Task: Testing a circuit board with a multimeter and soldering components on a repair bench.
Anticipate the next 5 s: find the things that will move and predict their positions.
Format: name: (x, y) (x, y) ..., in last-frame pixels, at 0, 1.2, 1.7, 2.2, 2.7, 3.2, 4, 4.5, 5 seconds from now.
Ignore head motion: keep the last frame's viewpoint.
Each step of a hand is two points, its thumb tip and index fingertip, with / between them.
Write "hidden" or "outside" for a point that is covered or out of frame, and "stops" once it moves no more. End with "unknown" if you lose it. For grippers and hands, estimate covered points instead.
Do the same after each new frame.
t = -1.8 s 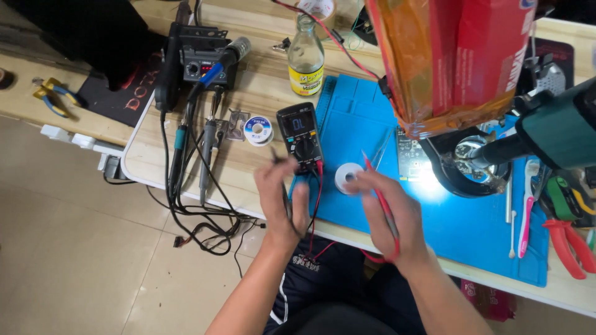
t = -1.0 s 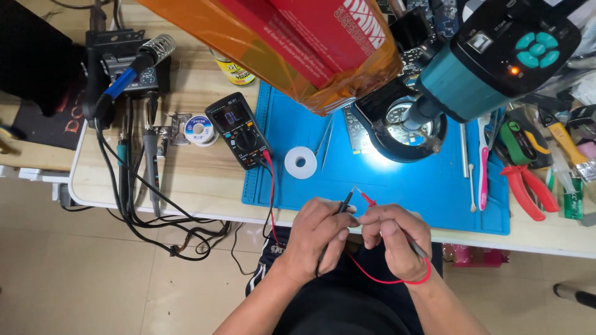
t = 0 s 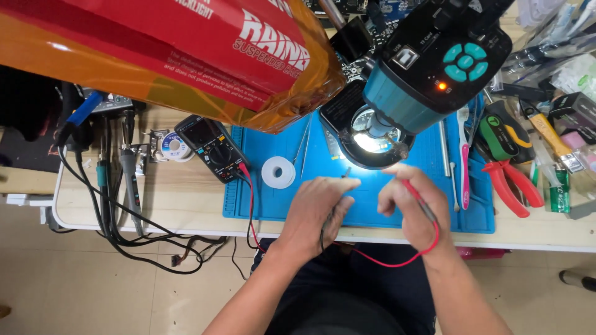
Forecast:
red multimeter probe: (416, 196) (415, 155) stops
black multimeter probe: (335, 199) (338, 171) (340, 176) stops
left hand: (351, 198)/(359, 186) (351, 166)/(348, 161) (355, 168)/(353, 158) stops
right hand: (398, 187)/(384, 177) (393, 154)/(394, 155) (380, 154)/(389, 138) (391, 153)/(395, 135) (383, 153)/(388, 143) (381, 153)/(387, 144) (391, 154)/(394, 150) (382, 154)/(388, 150) (391, 154)/(391, 145)

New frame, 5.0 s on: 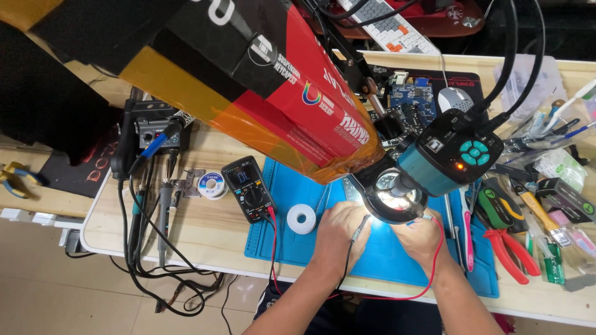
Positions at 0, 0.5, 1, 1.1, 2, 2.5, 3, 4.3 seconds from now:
right hand: (399, 213)/(400, 204) (399, 214)/(399, 203) (392, 213)/(395, 206) (390, 213)/(393, 205) (388, 207)/(393, 210) stops

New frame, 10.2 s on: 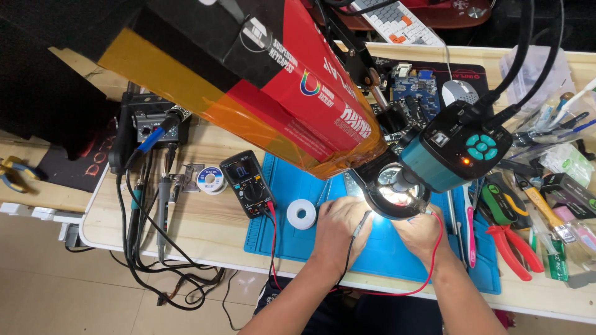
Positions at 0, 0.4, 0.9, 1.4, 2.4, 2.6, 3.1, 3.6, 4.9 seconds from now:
red multimeter probe: (420, 209) (420, 209) (426, 217) (430, 288) outside outside hidden hidden hidden
black multimeter probe: (361, 223) (361, 223) (360, 224) (376, 289) hidden hidden outside hidden hidden
dark green circuit board: (380, 186) (380, 186) (380, 186) (380, 186) (380, 186) (380, 186) (390, 203) (408, 227) (379, 227)
left hand: (374, 215)/(371, 216) (374, 215)/(371, 216) (373, 217)/(369, 218) (395, 284)/(398, 270) (374, 254)/(358, 220) (373, 248)/(353, 212) (370, 246)/(355, 210) (379, 247)/(363, 222) (374, 233)/(360, 195)
right hand: (391, 204)/(393, 204) (391, 204)/(393, 203) (402, 201)/(402, 198) (410, 281)/(412, 265) (427, 233)/(422, 215) (420, 203)/(421, 181) (425, 210)/(428, 201) (425, 248)/(434, 243) (401, 261)/(401, 246)

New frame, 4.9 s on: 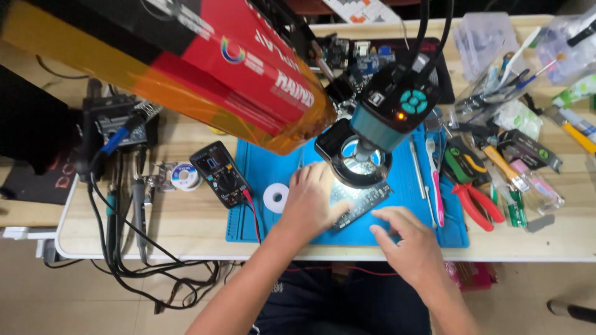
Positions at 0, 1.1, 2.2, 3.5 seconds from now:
left hand: (349, 205)/(332, 170) (346, 239)/(336, 174) (349, 241)/(342, 184) (344, 234)/(339, 175)
right hand: (375, 227)/(374, 213) (374, 219)/(386, 201) (382, 214)/(388, 202) (382, 214)/(385, 203)

